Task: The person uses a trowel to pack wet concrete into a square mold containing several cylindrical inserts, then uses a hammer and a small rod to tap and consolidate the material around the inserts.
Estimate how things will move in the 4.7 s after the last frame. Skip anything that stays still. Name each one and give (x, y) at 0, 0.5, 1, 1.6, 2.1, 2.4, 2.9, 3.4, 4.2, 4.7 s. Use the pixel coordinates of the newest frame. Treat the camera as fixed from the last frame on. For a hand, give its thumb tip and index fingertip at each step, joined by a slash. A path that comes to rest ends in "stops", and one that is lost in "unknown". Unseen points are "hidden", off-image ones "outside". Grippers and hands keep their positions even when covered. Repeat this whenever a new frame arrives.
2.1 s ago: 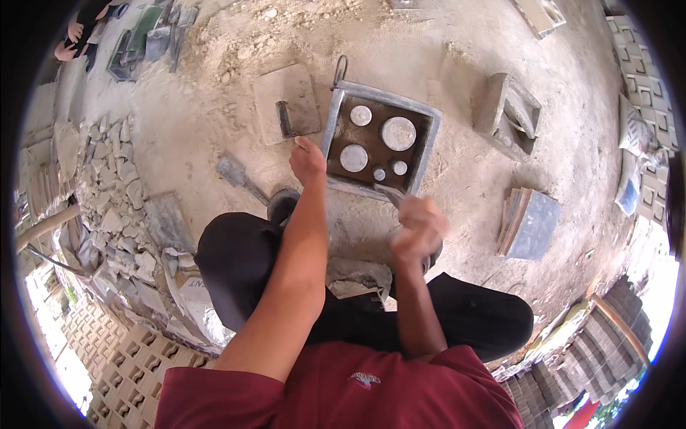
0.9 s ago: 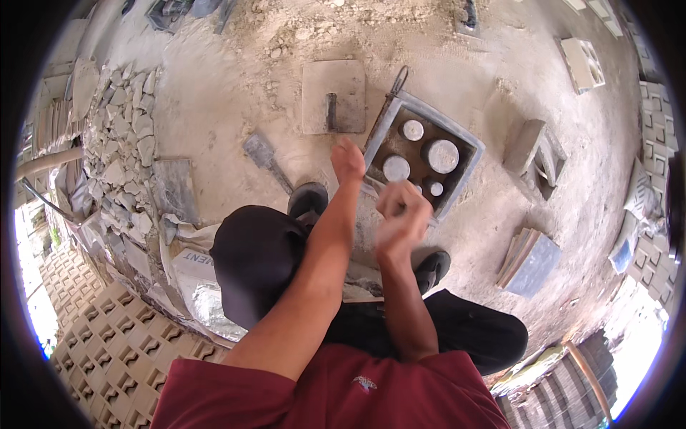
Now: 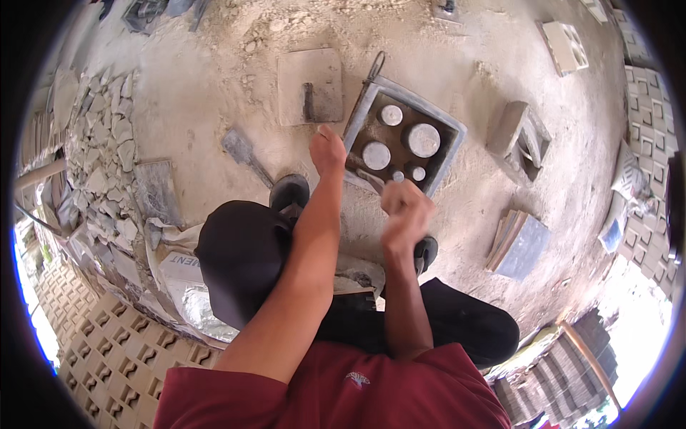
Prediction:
small metal hammer-like tamper: (377, 184) (400, 202) (427, 210) (430, 208) (434, 205) (429, 204) (420, 205) (416, 201) (383, 182) (359, 176)
right hand: (409, 186)/(397, 213) (429, 198)/(416, 224) (462, 217)/(454, 240) (456, 210)/(443, 232) (470, 212)/(455, 234) (456, 214)/(440, 234) (449, 212)/(434, 231) (435, 212)/(418, 224) (405, 192)/(394, 208) (376, 180)/(365, 198)

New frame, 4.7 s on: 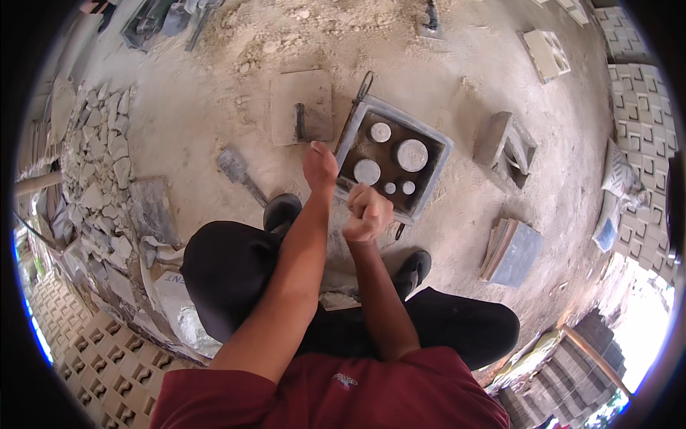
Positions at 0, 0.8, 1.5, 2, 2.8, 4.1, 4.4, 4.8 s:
small metal hammer-like tamper: (350, 190) (378, 207) (407, 215) (417, 213) (455, 222) (450, 199) (455, 177) (461, 153)
left hand: (313, 141)/(322, 157) (330, 137)/(329, 150) (327, 139)/(326, 150) stops
right hand: (367, 193)/(358, 212) (391, 226)/(386, 240) (431, 225)/(421, 241) (460, 223)/(440, 234) (519, 230)/(483, 230) (486, 193)/(462, 201) (494, 168)/(473, 177) (496, 129)/(482, 145)

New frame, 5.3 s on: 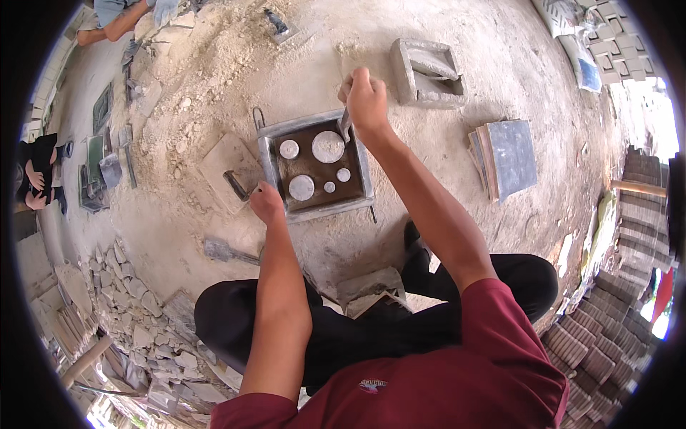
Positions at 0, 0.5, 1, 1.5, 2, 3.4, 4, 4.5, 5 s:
small metal hammer-like tamper: (346, 118) (350, 131) (354, 155) (360, 176) (359, 177) (356, 111) (311, 103) hidden hidden
right hand: (359, 77)/(356, 101) (366, 90)/(362, 112) (373, 123)/(375, 150) (392, 151)/(387, 177) (390, 157)/(384, 180) (351, 88)/(358, 112) (305, 87)/(312, 106) (265, 101)/(278, 118) (258, 108)/(269, 121)

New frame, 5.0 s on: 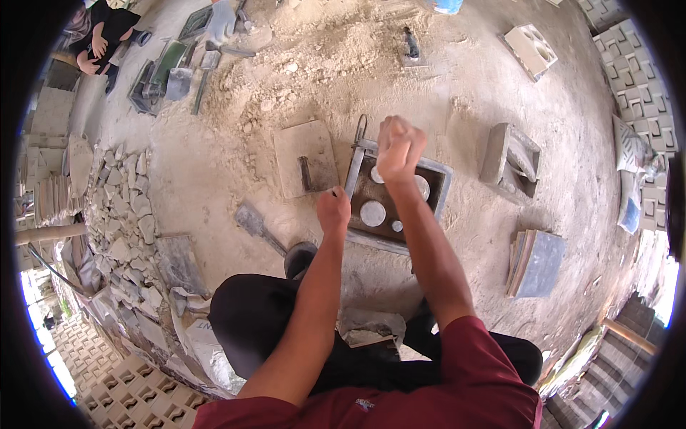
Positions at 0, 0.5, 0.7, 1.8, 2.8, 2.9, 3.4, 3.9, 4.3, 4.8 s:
small metal hammer-like tamper: hidden hidden (417, 157) (414, 161) (366, 143) (370, 147) (412, 160) (449, 172) (445, 166) (431, 169)
right hand: (383, 124)/(384, 141) (403, 133)/(402, 150) (449, 130)/(441, 151) (431, 133)/(429, 154) (357, 127)/(359, 144) (364, 127)/(364, 143) (433, 147)/(427, 167) (473, 159)/(462, 180) (473, 152)/(465, 174) (465, 154)/(459, 174)

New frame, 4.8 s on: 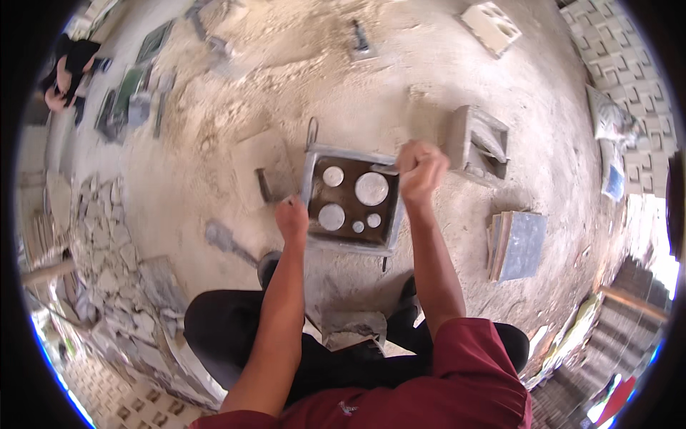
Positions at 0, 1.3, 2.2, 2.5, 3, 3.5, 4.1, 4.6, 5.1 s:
small metal hammer-like tamper: (390, 169) (348, 167) hidden hidden (340, 158) (363, 165) (374, 170) (401, 174) (399, 176)
right hand: (426, 151)/(421, 172) (373, 153)/(372, 173) (338, 138)/(338, 157) (348, 134)/(347, 152) (360, 128)/(358, 150) (394, 135)/(389, 158) (410, 150)/(405, 172) (436, 161)/(428, 181) (425, 158)/(418, 179)

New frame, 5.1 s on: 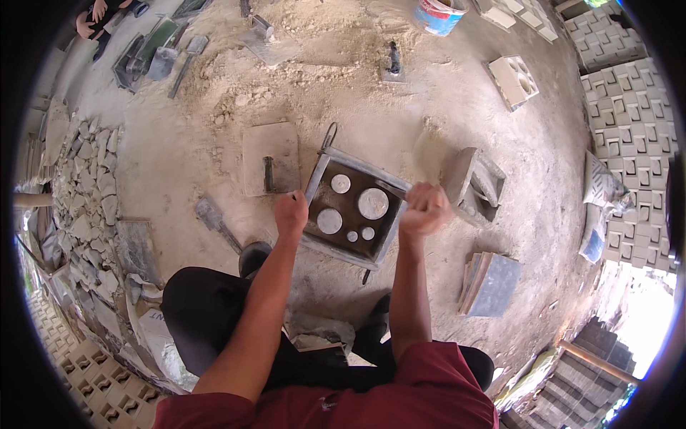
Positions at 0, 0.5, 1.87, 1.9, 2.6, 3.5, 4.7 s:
small metal hammer-like tamper: (401, 194) (388, 187) (335, 166) (334, 164) (366, 180) (365, 171) (364, 205)
left hand: (297, 191)/(298, 202) (296, 193)/(297, 203) (297, 193)/(299, 204) (297, 193)/(299, 204) (298, 191)/(299, 201) (298, 190)/(299, 199) (304, 178)/(303, 191)
right hand: (429, 183)/(417, 200) (414, 175)/(403, 194) (360, 128)/(356, 151) (369, 129)/(363, 152) (399, 161)/(395, 181) (403, 136)/(391, 161) (393, 176)/(379, 198)

